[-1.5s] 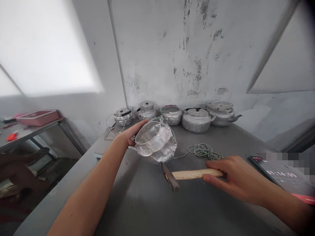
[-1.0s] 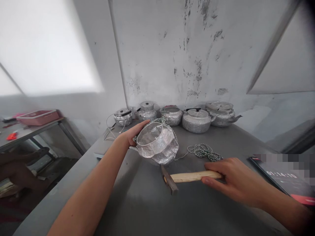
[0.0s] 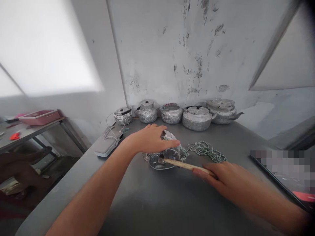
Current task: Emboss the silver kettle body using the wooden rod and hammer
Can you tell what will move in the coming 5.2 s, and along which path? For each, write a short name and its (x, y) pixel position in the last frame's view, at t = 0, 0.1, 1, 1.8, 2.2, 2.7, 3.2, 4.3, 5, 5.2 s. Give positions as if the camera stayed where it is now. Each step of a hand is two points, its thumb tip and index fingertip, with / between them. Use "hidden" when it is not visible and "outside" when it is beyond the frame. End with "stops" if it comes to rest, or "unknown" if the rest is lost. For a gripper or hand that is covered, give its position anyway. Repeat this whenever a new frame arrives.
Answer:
dented lidless silver kettle: (161, 151) (162, 151) (170, 153) stops
wooden-handled hammer: (183, 165) (182, 166) (181, 173) (182, 177) (185, 176) (186, 176) (184, 176) (180, 176) stops
left hand: (179, 146)/(170, 132) (180, 144)/(170, 130) (186, 150)/(178, 129) (195, 153)/(178, 130) (196, 156)/(178, 130) stops
right hand: (195, 170)/(210, 187) (194, 171)/(204, 186) (190, 183)/(176, 167) (188, 190)/(177, 165) (189, 189)/(179, 167) (189, 188)/(179, 166) (189, 189)/(177, 170) (190, 185)/(179, 176) (189, 186)/(181, 178) (187, 185)/(180, 179)

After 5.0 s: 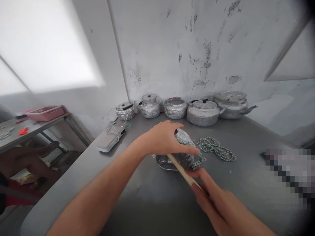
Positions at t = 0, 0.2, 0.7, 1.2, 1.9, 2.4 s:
right hand: (192, 184)/(184, 175) (191, 184)/(182, 177) (191, 185)/(186, 184) (191, 186)/(188, 179) (192, 186)/(188, 178) (193, 183)/(190, 184)

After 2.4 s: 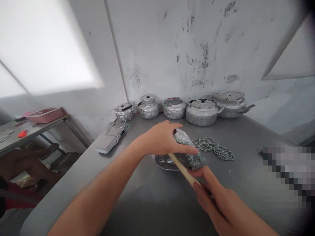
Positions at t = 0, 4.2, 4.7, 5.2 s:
left hand: (198, 153)/(183, 126) (199, 141)/(181, 128) stops
right hand: (192, 183)/(189, 184) (188, 185)/(197, 209) stops

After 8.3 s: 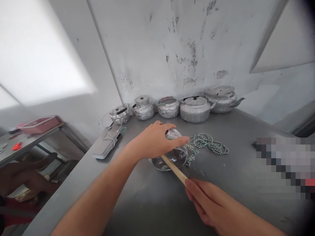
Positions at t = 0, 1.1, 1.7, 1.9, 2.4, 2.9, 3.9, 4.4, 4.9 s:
dented lidless silver kettle: (169, 150) (170, 151) (169, 150) (169, 150) (169, 150) (147, 130) (152, 132) (154, 133) (158, 139)
wooden-handled hammer: hidden (183, 173) (180, 172) (180, 170) (183, 170) (198, 152) (199, 166) (200, 170) (197, 192)
left hand: (191, 138)/(176, 127) (190, 138)/(176, 127) (190, 139)/(177, 127) (191, 138)/(178, 128) (191, 142)/(178, 126) (139, 111)/(145, 121) unknown

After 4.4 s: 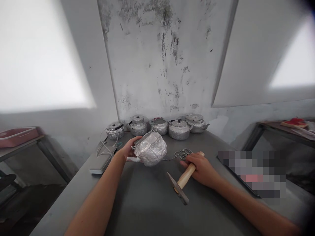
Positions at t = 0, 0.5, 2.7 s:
dented lidless silver kettle: (150, 148) (153, 153) (152, 162)
wooden-handled hammer: (185, 178) (184, 195) (189, 145)
left hand: (143, 137)/(145, 144) (144, 140)/(146, 153) (147, 141)/(149, 148)
right hand: (180, 165)/(179, 159) (177, 176)/(177, 171) (190, 140)/(190, 134)

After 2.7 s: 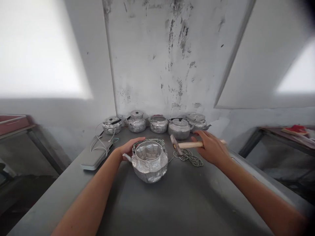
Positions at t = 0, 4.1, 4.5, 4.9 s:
dented lidless silver kettle: (150, 161) (149, 149) (157, 153) (161, 161)
wooden-handled hammer: (189, 145) hidden (183, 139) (191, 190)
left hand: (146, 139)/(147, 146) (142, 130)/(145, 139) (159, 141)/(156, 128) (173, 157)/(167, 138)

